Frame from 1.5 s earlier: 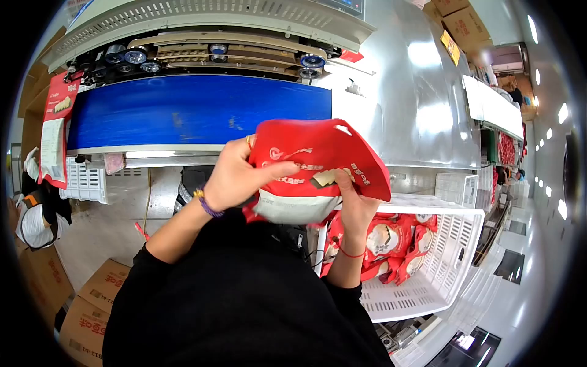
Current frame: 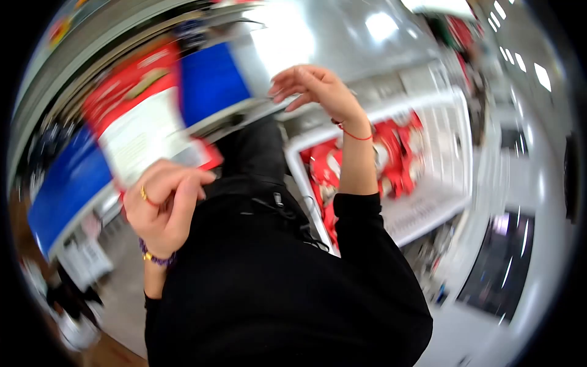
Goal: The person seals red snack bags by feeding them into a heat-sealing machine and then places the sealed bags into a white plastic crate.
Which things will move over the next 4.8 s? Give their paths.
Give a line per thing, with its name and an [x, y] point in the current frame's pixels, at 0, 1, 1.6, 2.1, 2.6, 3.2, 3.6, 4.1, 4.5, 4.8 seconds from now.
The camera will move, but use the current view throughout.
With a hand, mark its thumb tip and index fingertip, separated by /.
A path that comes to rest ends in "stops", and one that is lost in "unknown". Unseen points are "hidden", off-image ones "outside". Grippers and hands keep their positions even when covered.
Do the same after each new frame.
red snack bag: hidden [420, 164] [194, 147] [228, 110] [218, 98] [163, 115] stops
red snack bag: hidden [365, 169] [365, 169] [365, 169] [365, 169] [365, 169] [362, 177] [358, 176] [372, 157] [255, 217]
left hand: [190, 170]/[200, 171] [298, 177]/[299, 138] [202, 176]/[186, 135] [188, 80]/[193, 86] [165, 74]/[172, 83] [179, 186]/[195, 183] [264, 162]/[272, 170] [257, 182]/[264, 186] [274, 199]/[257, 123] [243, 195]/[226, 103]
right hand: [300, 64]/[278, 79] [455, 158]/[457, 153] [253, 150]/[251, 117] [281, 73]/[275, 75] [257, 54]/[270, 54] [275, 110]/[269, 107] [366, 183]/[379, 192] [351, 191]/[349, 198] [394, 186]/[381, 193] [320, 252]/[338, 259]

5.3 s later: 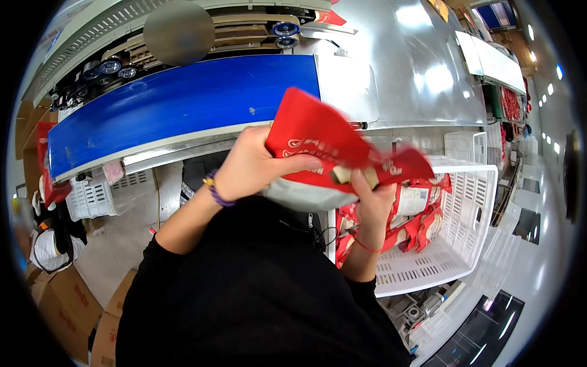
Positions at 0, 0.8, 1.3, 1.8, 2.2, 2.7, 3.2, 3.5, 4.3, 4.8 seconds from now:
red snack bag: [335, 161] [329, 90] [254, 103] [50, 156] [50, 156] [50, 156] [50, 156] [50, 156] hidden hidden
red snack bag: [361, 202] [361, 202] [361, 202] [361, 202] [367, 203] [382, 217] [320, 143] [323, 139] [340, 105] [298, 95]
left hand: [310, 159]/[307, 140] [297, 46]/[297, 52] [213, 50]/[215, 67] [317, 201]/[320, 206] [329, 193]/[328, 199] [355, 215]/[384, 175] [277, 121]/[280, 113] [273, 107]/[277, 102] [300, 47]/[302, 55] [232, 55]/[231, 74]
right hand: [351, 170]/[364, 158] [380, 68]/[373, 72] [331, 50]/[328, 60] [399, 185]/[389, 194] [346, 201]/[347, 199] [404, 255]/[417, 247] [349, 150]/[363, 133] [381, 146]/[375, 130] [387, 68]/[389, 72] [336, 39]/[351, 50]

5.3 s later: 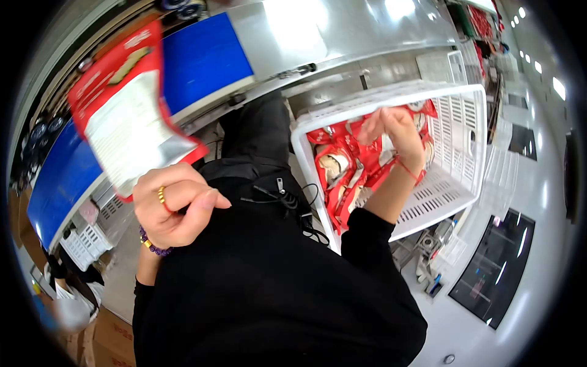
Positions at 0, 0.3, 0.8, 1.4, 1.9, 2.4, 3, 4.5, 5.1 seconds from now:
red snack bag: [394, 135] [394, 135] [387, 132] [370, 188] hidden [164, 49] [185, 53] [54, 205] [54, 205]
red snack bag: hidden hidden hidden hidden hidden hidden hidden [324, 149] [211, 122]
left hand: [209, 187]/[213, 197] [266, 158]/[268, 168] [259, 144]/[263, 157] [317, 195]/[339, 122] [225, 184]/[223, 151] [215, 43]/[211, 48] [180, 13]/[186, 22] [255, 234]/[268, 141] [187, 114]/[189, 93]
right hand: [383, 106]/[370, 127] [349, 134]/[347, 139] [357, 144]/[363, 154] [403, 193]/[399, 182] [303, 136]/[313, 109] [315, 38]/[313, 45] outside [386, 141]/[362, 122] [301, 96]/[305, 66]

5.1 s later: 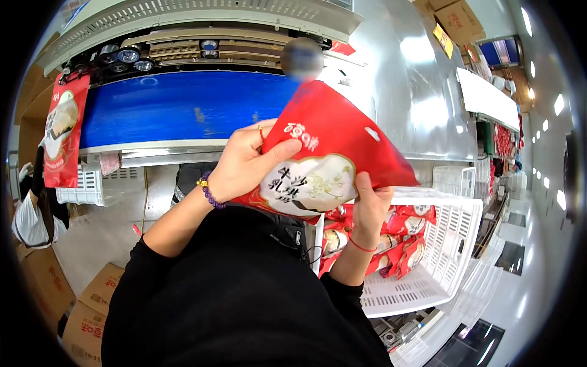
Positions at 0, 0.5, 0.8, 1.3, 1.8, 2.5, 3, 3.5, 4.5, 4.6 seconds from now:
red snack bag: [321, 161] [337, 147] [352, 141] [341, 143] [313, 177] [313, 177] [313, 177] [313, 177] hidden hidden
red snack bag: hidden hidden [342, 244] [342, 244] [342, 244] [359, 261] [361, 216] [359, 189] [350, 154] [353, 157]
left hand: [300, 146]/[303, 133] [321, 100]/[315, 103] [325, 90]/[323, 99] [300, 79]/[297, 90] [282, 183]/[290, 184] [350, 222]/[357, 215] [335, 208]/[353, 200] [339, 156]/[339, 152] [305, 91]/[296, 108] [294, 103]/[284, 116]
right hand: [359, 172]/[368, 153] [395, 135]/[388, 130] [394, 117]/[402, 124] [381, 98]/[393, 112] [403, 179]/[393, 190] [378, 243]/[367, 246] [413, 226]/[402, 234] [390, 186]/[385, 177] [387, 116]/[398, 128] [387, 116]/[397, 126]

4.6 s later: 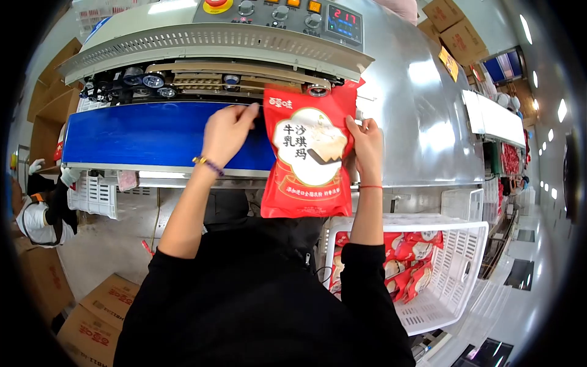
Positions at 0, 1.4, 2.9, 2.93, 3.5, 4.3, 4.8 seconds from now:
red snack bag: [308, 150] [114, 143] hidden hidden hidden hidden hidden
red snack bag: hidden [335, 247] [316, 151] [312, 150] [256, 152] stops
left hand: [252, 103]/[249, 117] [312, 249]/[338, 206] [282, 95]/[281, 104] [278, 95]/[277, 104] [258, 207]/[251, 226] [311, 216]/[303, 231] [320, 247]/[336, 223]
right hand: [346, 115]/[358, 124] [382, 218]/[354, 204] [360, 120]/[371, 128] [357, 118]/[368, 125] [359, 184]/[346, 187] [369, 250]/[365, 249] [371, 261]/[352, 237]

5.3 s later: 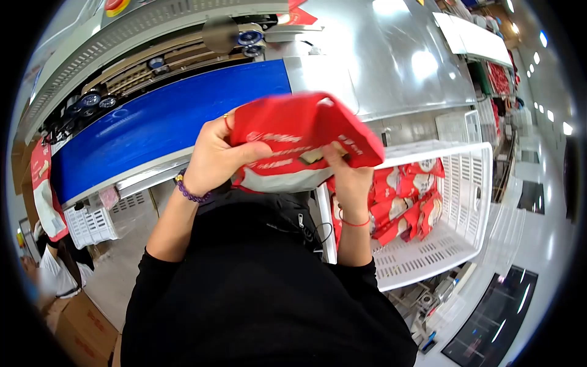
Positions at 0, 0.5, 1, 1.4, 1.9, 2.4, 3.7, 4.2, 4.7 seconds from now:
red snack bag: [303, 142] [314, 90] [270, 100] [188, 119] [230, 127] [230, 127] [230, 127] hidden hidden
red snack bag: hidden hidden hidden hidden [425, 183] [429, 178] [290, 130] [276, 143] [311, 112]
left hand: [270, 140]/[270, 128] [274, 55]/[277, 64] [224, 54]/[230, 71] [197, 141]/[201, 139] [347, 192]/[349, 196] [341, 182]/[341, 184] [231, 112]/[246, 111] [215, 127]/[227, 120] [263, 85]/[267, 91]
right hand: [325, 145]/[331, 132] [360, 71]/[356, 71] [325, 55]/[339, 61] [267, 62]/[283, 66] [424, 182]/[418, 182] [426, 171]/[424, 168] [328, 158]/[337, 129] [337, 150]/[351, 157] [371, 103]/[367, 102]

